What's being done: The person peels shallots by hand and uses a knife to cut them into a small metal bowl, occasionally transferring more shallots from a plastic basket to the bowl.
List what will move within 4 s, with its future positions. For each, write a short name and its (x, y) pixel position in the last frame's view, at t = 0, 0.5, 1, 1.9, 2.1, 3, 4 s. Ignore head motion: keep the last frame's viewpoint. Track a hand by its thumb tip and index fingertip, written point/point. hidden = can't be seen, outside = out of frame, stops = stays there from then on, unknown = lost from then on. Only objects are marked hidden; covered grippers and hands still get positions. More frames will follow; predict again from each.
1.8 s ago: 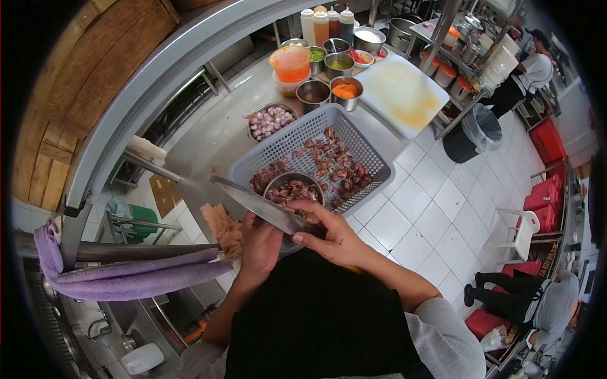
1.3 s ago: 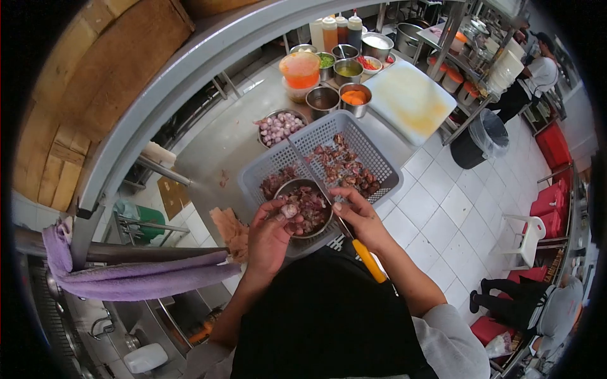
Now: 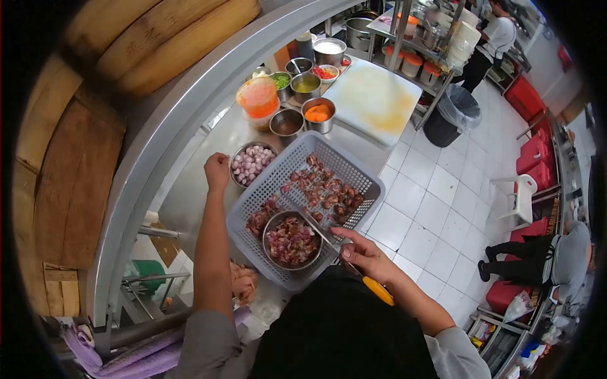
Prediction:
knife with yellow handle: (337, 249) (381, 220) (398, 242) (297, 271) (292, 275) (324, 268) (302, 269)
left hand: (227, 158)/(225, 157) (291, 237)/(290, 232) (331, 207)/(324, 202) (279, 263)/(272, 249) (283, 266)/(275, 253) (283, 268)/(282, 255) (288, 263)/(283, 251)
right hand: (343, 253)/(334, 232) (390, 215)/(373, 218) (405, 237)/(383, 234) (307, 287)/(297, 254) (304, 290)/(293, 255) (316, 263)/(308, 249) (309, 282)/(302, 252)

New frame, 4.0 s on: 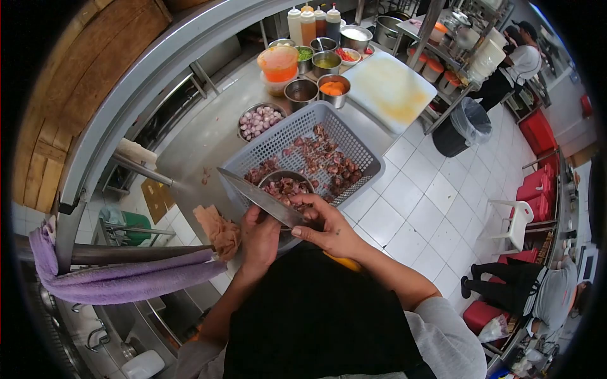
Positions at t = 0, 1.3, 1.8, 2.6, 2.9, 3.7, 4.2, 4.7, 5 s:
knife with yellow handle: (289, 218) (320, 219) (296, 216) (315, 216) (302, 214) (293, 218) (314, 226) (293, 221) (290, 218)
small purple shallot: hidden (281, 200) (275, 209) (280, 205) (279, 204) (278, 219) (283, 206) stops
right hand: (295, 233)/(293, 200) (308, 199)/(307, 197) (299, 225)/(292, 198) (309, 208)/(299, 195) (307, 220)/(299, 195) (301, 231)/(292, 203) (308, 217)/(291, 199) (300, 231)/(289, 201) (298, 231)/(289, 199)

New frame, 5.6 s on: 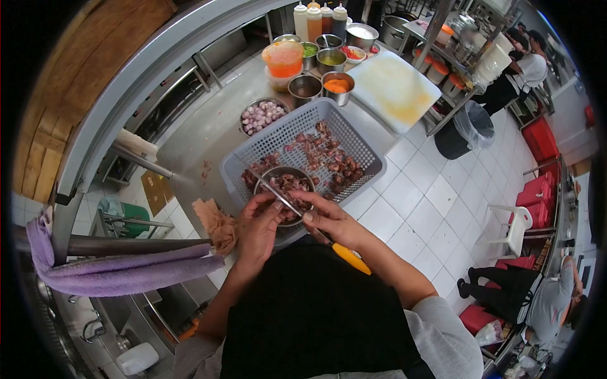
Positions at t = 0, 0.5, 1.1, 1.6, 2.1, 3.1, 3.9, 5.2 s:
small purple shallot: (280, 204) (281, 202) (283, 201) (280, 205) (278, 201) (284, 199) (284, 195) (267, 197)
right hand: (306, 217)/(291, 195) (310, 214)/(293, 196) (309, 217)/(292, 195) (305, 226)/(291, 197) (303, 222)/(289, 196) (305, 222)/(293, 193) (307, 220)/(294, 187) (310, 209)/(304, 185)

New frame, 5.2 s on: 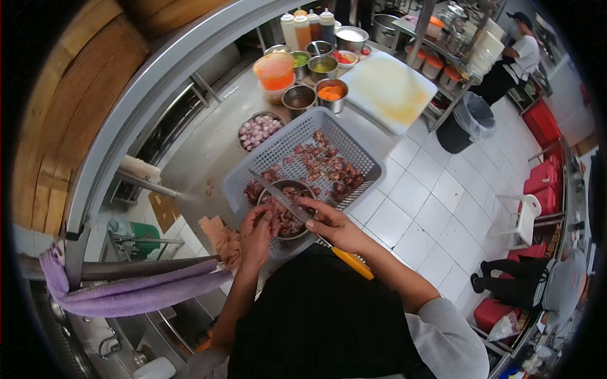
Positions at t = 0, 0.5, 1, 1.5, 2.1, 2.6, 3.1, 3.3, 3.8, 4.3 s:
knife with yellow handle: (308, 222) (336, 219) (385, 228) (385, 230) (299, 224) (292, 226) (294, 227) (295, 224) (311, 223) (329, 227)
small purple shallot: hidden hidden hidden hidden hidden hidden hidden (286, 228) (294, 217) (289, 214)
left hand: (268, 212)/(271, 207) (278, 198)/(282, 195) (265, 123)/(265, 117) (297, 155)/(301, 149) (277, 215)/(277, 201) (275, 221)/(272, 205) (285, 225)/(282, 212) (288, 226)/(288, 213) (296, 220)/(291, 207) (286, 219)/(287, 207)
right hand: (309, 223)/(302, 199) (339, 226)/(332, 204) (386, 227)/(381, 212) (386, 233)/(387, 214) (304, 235)/(297, 209) (294, 241)/(292, 207) (296, 239)/(302, 218) (298, 232)/(304, 218) (309, 216)/(308, 218) (314, 203)/(313, 205)

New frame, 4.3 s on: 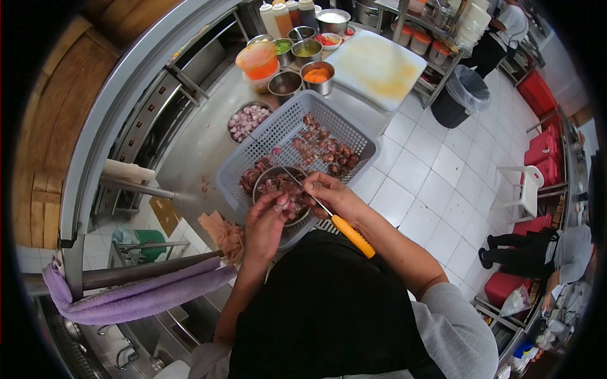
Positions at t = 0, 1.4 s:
knife with yellow handle: (324, 208) (283, 206)
right hand: (307, 186)/(306, 188) (287, 217)/(288, 191)

